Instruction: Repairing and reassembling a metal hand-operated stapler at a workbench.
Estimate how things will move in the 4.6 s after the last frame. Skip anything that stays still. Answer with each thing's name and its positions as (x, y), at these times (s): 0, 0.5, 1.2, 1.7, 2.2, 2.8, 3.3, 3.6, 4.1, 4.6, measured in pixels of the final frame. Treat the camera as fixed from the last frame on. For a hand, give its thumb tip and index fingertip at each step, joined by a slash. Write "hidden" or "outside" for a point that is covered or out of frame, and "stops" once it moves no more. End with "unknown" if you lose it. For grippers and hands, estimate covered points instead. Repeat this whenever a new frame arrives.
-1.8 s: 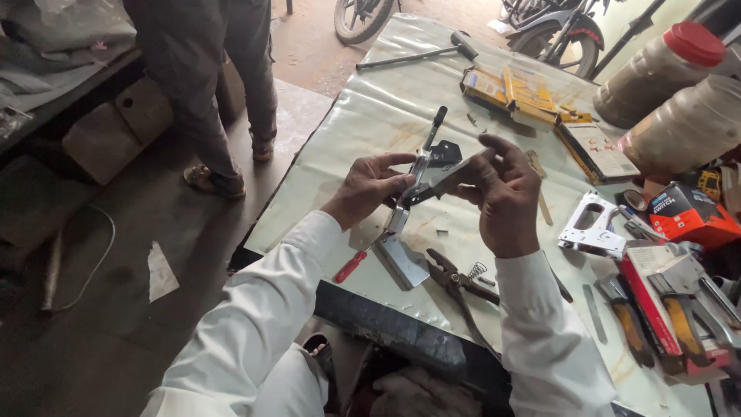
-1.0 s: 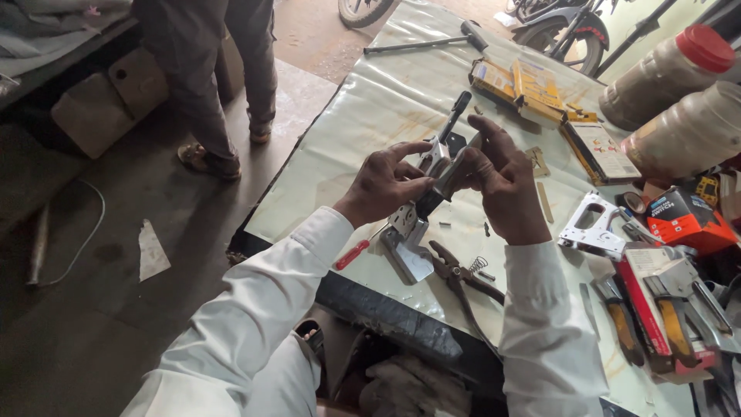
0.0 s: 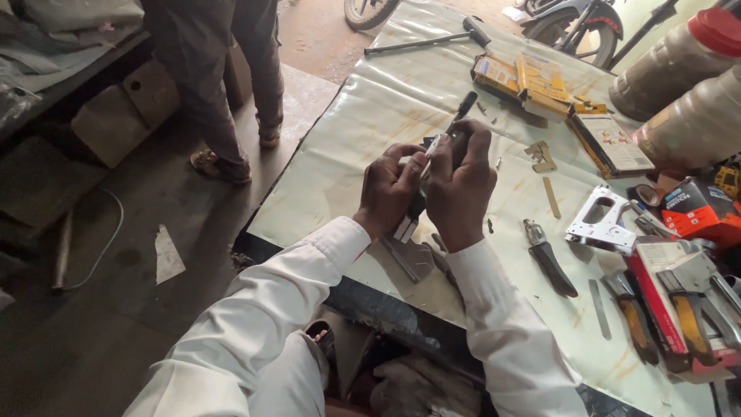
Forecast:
chrome stapler body with lever: (426, 174) (416, 174) (432, 169) (433, 185) (421, 187) (409, 187) (412, 195) (409, 197) (404, 202) (388, 187)
left hand: (423, 159)/(424, 152) (420, 150)/(421, 167) (425, 161)/(423, 155) (424, 208)/(420, 192) (419, 203)/(419, 185) (407, 194)/(396, 161) (411, 201)/(399, 176) (407, 198)/(401, 177) (397, 156)/(398, 166) (378, 151)/(389, 170)
right hand: (442, 138)/(455, 126) (424, 144)/(433, 130) (462, 136)/(464, 136) (469, 132)/(470, 139) (473, 122)/(468, 141) (426, 186)/(426, 172) (416, 179)/(418, 171) (413, 179)/(420, 176) (420, 191)/(416, 189) (401, 200)/(405, 188)

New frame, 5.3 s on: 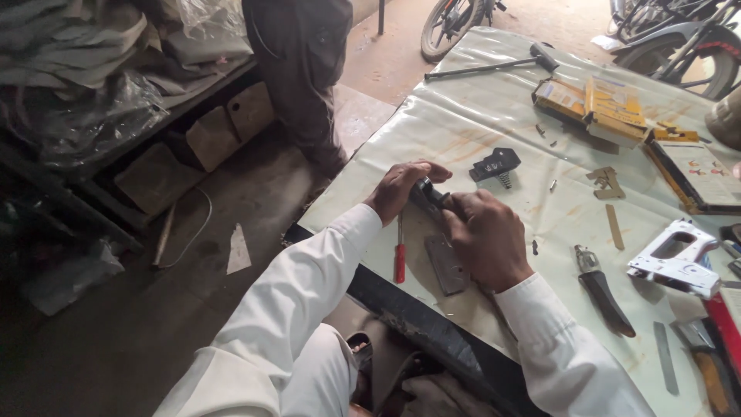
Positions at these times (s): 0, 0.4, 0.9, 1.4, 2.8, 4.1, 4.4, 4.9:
chrome stapler body with lever: (430, 199) (441, 208) (452, 209) (461, 213) (451, 191) (434, 185) (452, 178) (441, 179)
left hand: (423, 166)/(447, 175) (427, 158)/(446, 172) (437, 161)/(452, 173) (445, 159)/(458, 169) (436, 165)/(426, 181) (417, 152)/(413, 174) (420, 159)/(411, 176) (416, 152)/(414, 168)
right hand: (445, 213)/(447, 203) (453, 202)/(456, 197) (461, 184)/(468, 192) (465, 192)/(477, 199) (447, 211)/(452, 189) (435, 194)/(439, 182) (434, 199)/(441, 182) (427, 196)/(438, 179)

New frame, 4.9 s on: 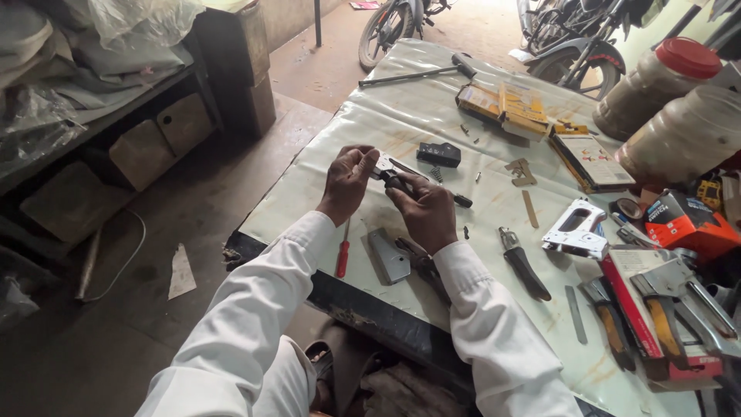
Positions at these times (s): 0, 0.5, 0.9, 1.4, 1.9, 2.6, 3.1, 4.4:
chrome stapler body with lever: (401, 176) (388, 180) (390, 181) (390, 178) (417, 198) (357, 161) (376, 169) (393, 177)
left hand: (375, 153)/(374, 168) (374, 148)/(381, 156) (376, 148)/(375, 157) (378, 154)/(388, 152) (406, 193)/(409, 179) (365, 162)/(351, 152) (384, 189)/(365, 154) (407, 156)/(392, 167)
right hand: (390, 193)/(398, 176) (387, 183)/(390, 173) (395, 192)/(396, 181) (397, 187)/(398, 177) (427, 197)/(424, 183) (439, 181)/(449, 176) (459, 179)/(467, 174) (407, 200)/(405, 192)

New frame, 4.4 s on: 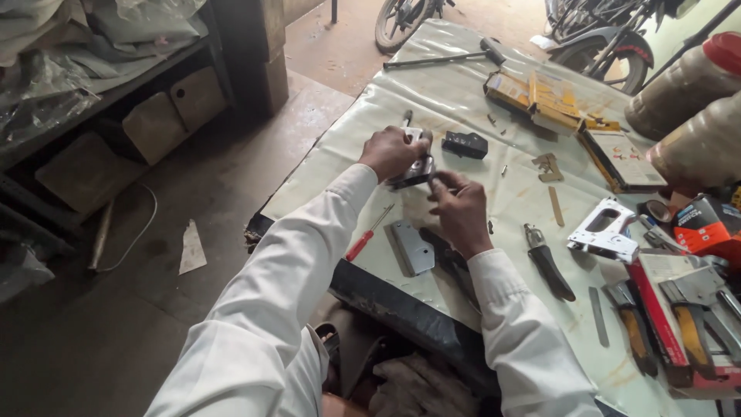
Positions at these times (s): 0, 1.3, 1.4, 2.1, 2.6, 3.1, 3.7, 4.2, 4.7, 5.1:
chrome stapler body with lever: (415, 162) (429, 162) (433, 166) (445, 166) (442, 166) stops
left hand: (430, 141)/(413, 152) (442, 134)/(430, 109) (446, 135)/(437, 112) (460, 136)/(457, 119) (459, 135)/(450, 110) (460, 138)/(446, 106) (458, 139)/(446, 111) (450, 128)/(440, 117) (451, 132)/(423, 120) (449, 130)/(438, 135)
right hand: (429, 186)/(427, 178) (451, 182)/(450, 173) (452, 186)/(453, 172) (457, 185)/(462, 172) (455, 193)/(451, 177) (454, 180)/(455, 173) (452, 177)/(465, 163) (448, 194)/(459, 167) (447, 196)/(453, 171) (517, 172)/(514, 161)

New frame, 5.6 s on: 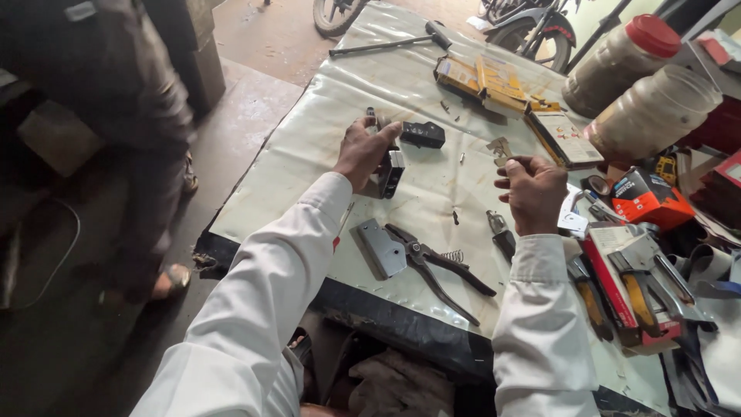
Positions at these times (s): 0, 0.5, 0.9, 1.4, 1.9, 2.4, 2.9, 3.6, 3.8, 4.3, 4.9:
chrome stapler body with lever: (387, 164) (359, 152) (363, 158) (362, 154) (370, 165) (369, 159) (368, 159) (351, 146) (348, 144) (354, 149) (368, 155)
black stapler cover: (423, 134) (423, 134) (415, 138) (493, 169) (499, 176) stops
dark metal pliers: (426, 258) (426, 258) (426, 258) (426, 258) (426, 258) (426, 258) (426, 258) (426, 258) (426, 258) (469, 257) hidden
short metal sleeve: hidden hidden (460, 260) hidden hidden hidden (471, 198) (456, 201) (460, 185) stops
left hand: (398, 124)/(379, 122) (363, 110)/(348, 112) (369, 116)/(353, 117) (366, 110)/(348, 113) (375, 119)/(361, 120) (374, 113)/(356, 114) (373, 112)/(354, 114) (350, 105)/(337, 111) (341, 95)/(329, 101) (352, 99)/(335, 103) (372, 108)/(361, 111)
right hand: (511, 160)/(506, 159) (460, 158)/(463, 150) (433, 154)/(435, 135) (497, 186)/(511, 171) (471, 298)/(475, 280) (458, 281)/(456, 256) (469, 201)/(472, 196) (455, 219)/(460, 203) (428, 272)/(433, 245) (475, 276)/(478, 250) (415, 251)/(420, 248)

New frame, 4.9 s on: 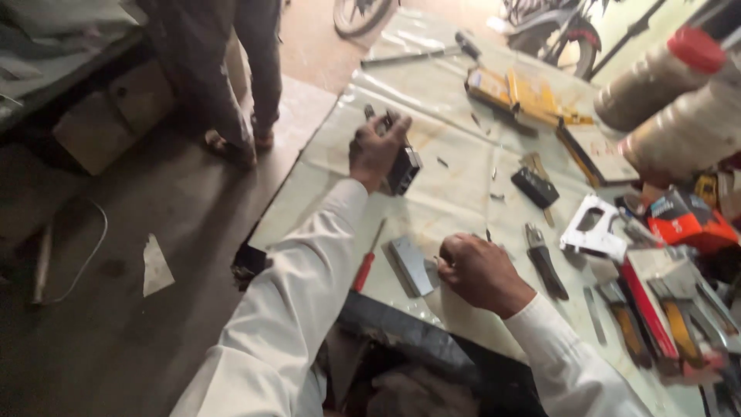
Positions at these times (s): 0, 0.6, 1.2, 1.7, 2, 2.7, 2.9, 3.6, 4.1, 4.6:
chrome stapler body with lever: (399, 162) (407, 165) (410, 165) (411, 167) (417, 169) (419, 169) (419, 169) (419, 168) (419, 167) (415, 164)
thin metal pivot pin: (438, 259) (438, 174) (431, 168) (433, 169) (442, 170) (445, 169) (445, 168) hidden hidden hidden
left hand: (407, 118)/(394, 118) (417, 124)/(403, 126) (417, 126)/(387, 120) (421, 126)/(383, 122) (424, 128)/(393, 122) (423, 128)/(401, 128) (423, 128)/(402, 128) (423, 127)/(398, 125) (426, 120)/(397, 124) (418, 138)/(407, 139)
right hand: (444, 259)/(449, 257) (446, 174)/(442, 172) (444, 166)/(439, 165) (441, 168)/(436, 168) (448, 175)/(443, 171) (440, 179)/(440, 172) (437, 177)/(440, 172) (439, 176)/(439, 172) stops

